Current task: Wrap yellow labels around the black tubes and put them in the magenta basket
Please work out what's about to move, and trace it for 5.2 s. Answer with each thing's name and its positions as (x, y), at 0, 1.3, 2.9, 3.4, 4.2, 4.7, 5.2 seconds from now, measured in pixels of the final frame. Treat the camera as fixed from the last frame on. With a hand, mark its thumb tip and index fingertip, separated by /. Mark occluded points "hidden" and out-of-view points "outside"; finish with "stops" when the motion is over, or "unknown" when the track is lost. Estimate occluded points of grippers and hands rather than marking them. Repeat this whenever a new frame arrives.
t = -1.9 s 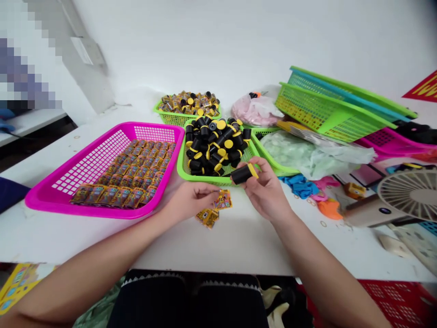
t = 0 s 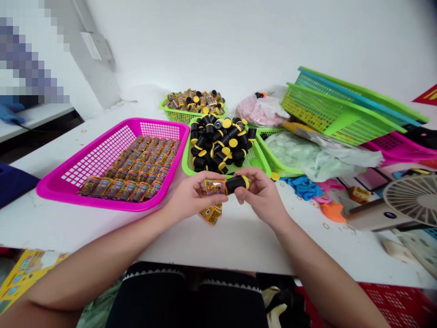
black tube with yellow cap: (237, 184) (229, 199) (203, 193) (153, 160) hidden hidden hidden
black tube with yellow cap: hidden hidden hidden hidden (260, 166) (258, 170) (247, 180)
yellow printed label: (215, 187) (219, 203) (200, 200) (153, 162) hidden hidden hidden
yellow printed label: hidden hidden hidden (209, 211) (209, 211) (219, 211) (232, 198)
left hand: (228, 201)/(225, 181) (231, 214)/(230, 181) (216, 201)/(208, 182) (160, 163)/(155, 160) (205, 226)/(224, 224) (213, 213)/(229, 210) (229, 205)/(224, 206)
right hand: (234, 190)/(238, 176) (231, 203)/(226, 196) (224, 198)/(229, 175) (229, 178)/(230, 175) (258, 167)/(268, 161) (254, 174)/(266, 168) (250, 181)/(250, 168)

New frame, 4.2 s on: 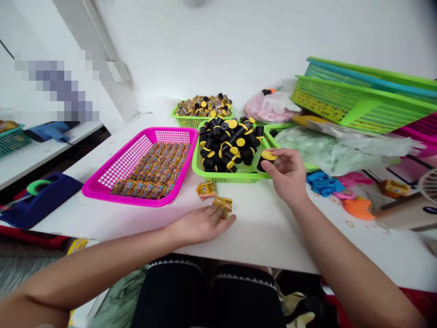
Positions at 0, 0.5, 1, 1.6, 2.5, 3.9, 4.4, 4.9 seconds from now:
black tube with yellow cap: (266, 161) (263, 165) (252, 175) (259, 181) (245, 187) (225, 205) (225, 194) (228, 199)
yellow printed label: (221, 209) (229, 207) (242, 195) (236, 185) (229, 188) (227, 212) (224, 200) (225, 201)
left hand: (217, 221)/(235, 220) (222, 208)/(238, 206) (237, 201)/(233, 202) (235, 187)/(235, 199) (237, 198)/(233, 178) (244, 210)/(229, 190) (236, 204)/(224, 181) (233, 205)/(229, 183)
right hand: (263, 162)/(274, 156) (259, 170)/(271, 163) (255, 176)/(254, 164) (261, 184)/(271, 175) (245, 194)/(254, 181) (227, 215)/(223, 190) (228, 210)/(225, 183) (226, 205)/(228, 195)

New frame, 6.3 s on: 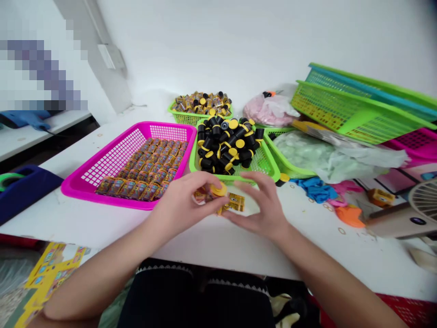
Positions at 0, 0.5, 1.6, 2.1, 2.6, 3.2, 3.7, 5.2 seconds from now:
black tube with yellow cap: (216, 191) (150, 156) hidden hidden hidden hidden hidden hidden
black tube with yellow cap: hidden hidden (280, 160) (273, 166) (266, 172) (263, 175) (260, 175) (249, 192)
yellow printed label: (212, 196) (150, 158) hidden hidden hidden hidden hidden hidden
yellow printed label: hidden hidden hidden hidden (215, 216) (214, 257) (219, 219) (232, 200)
yellow printed label: (236, 202) (236, 202) (241, 207) (221, 207) stops
left hand: (222, 199)/(216, 187) (158, 160)/(154, 159) (241, 207)/(240, 205) (214, 216)/(214, 207) (212, 219)/(221, 213) (205, 277)/(216, 262) (205, 230)/(220, 226) (226, 202)/(218, 158)
right hand: (230, 200)/(234, 178) (237, 175)/(239, 172) (285, 162)/(282, 152) (277, 170)/(273, 159) (271, 180)/(268, 164) (269, 183)/(264, 167) (267, 180)/(261, 167) (255, 184)/(243, 182)

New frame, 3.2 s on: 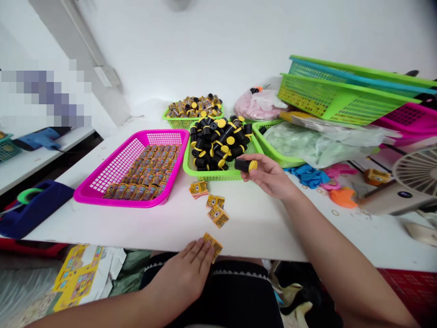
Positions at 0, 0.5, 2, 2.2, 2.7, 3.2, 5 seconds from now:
black tube with yellow cap: (246, 166) (243, 166) (236, 183) (234, 185) (228, 185) (218, 187) (136, 175)
yellow printed label: (212, 246) (214, 212) (223, 193) (223, 195) (214, 191) (212, 189) (136, 177)
left hand: (203, 263)/(214, 250) (201, 222)/(215, 217) (218, 195)/(207, 156) (219, 197)/(211, 157) (226, 198)/(205, 156) (224, 196)/(205, 154) (146, 177)/(142, 177)
right hand: (251, 172)/(247, 159) (249, 170)/(244, 159) (239, 175)/(231, 175) (237, 176)/(229, 176) (228, 179)/(227, 182) (219, 191)/(221, 182) (210, 167)/(215, 159)

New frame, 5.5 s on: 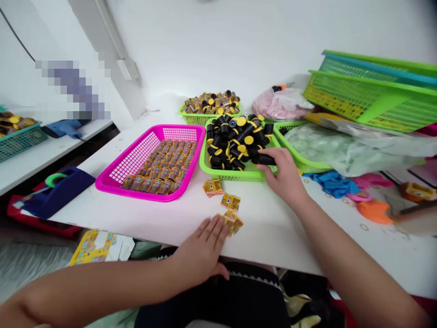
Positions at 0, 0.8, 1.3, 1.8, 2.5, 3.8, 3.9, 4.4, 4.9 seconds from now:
black tube with yellow cap: (266, 159) (269, 159) (261, 171) (245, 183) (232, 180) (144, 159) (146, 159) hidden hidden
black tube with yellow cap: hidden hidden hidden hidden hidden hidden hidden (262, 156) (301, 156)
yellow printed label: hidden hidden (242, 189) (233, 186) (230, 184) (144, 161) (146, 161) hidden hidden
yellow printed label: (228, 226) (221, 242) (221, 242) (221, 242) (221, 242) (221, 242) (221, 242) (221, 242) (220, 247)
right hand: (257, 161)/(257, 150) (261, 163)/(262, 149) (268, 165)/(257, 163) (247, 185)/(239, 173) (234, 194)/(231, 176) (237, 174)/(236, 171) (239, 175)/(237, 173) (264, 154)/(262, 144) (314, 141)/(286, 135)

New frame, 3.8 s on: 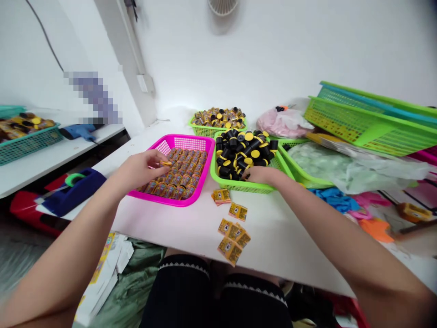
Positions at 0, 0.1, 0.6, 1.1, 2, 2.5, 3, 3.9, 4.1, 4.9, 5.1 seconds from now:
black tube with yellow cap: hidden hidden (271, 169) (308, 172) (278, 178) (273, 191) (263, 193) (244, 189) (246, 197) (159, 159) (153, 167)
yellow printed label: (229, 251) (229, 251) (229, 251) (229, 254) (256, 191) (253, 201) (246, 197) (240, 193) (244, 204) (158, 161) (152, 169)
left hand: (172, 168)/(168, 165) (167, 170)/(165, 166) (180, 171)/(184, 166) (226, 273)/(236, 262) (262, 191)/(260, 193) (250, 196)/(259, 190) (257, 203)/(257, 185) (254, 198)/(230, 161) (259, 200)/(232, 162) (168, 159)/(164, 159) (158, 165)/(156, 166)
right hand: (245, 184)/(243, 182) (247, 185)/(245, 184) (274, 168)/(271, 159) (320, 160)/(294, 152) (287, 176)/(277, 165) (280, 182)/(270, 184) (263, 192)/(262, 186) (243, 210)/(244, 188) (247, 207)/(246, 188) (240, 178)/(242, 174) (249, 180)/(244, 170)

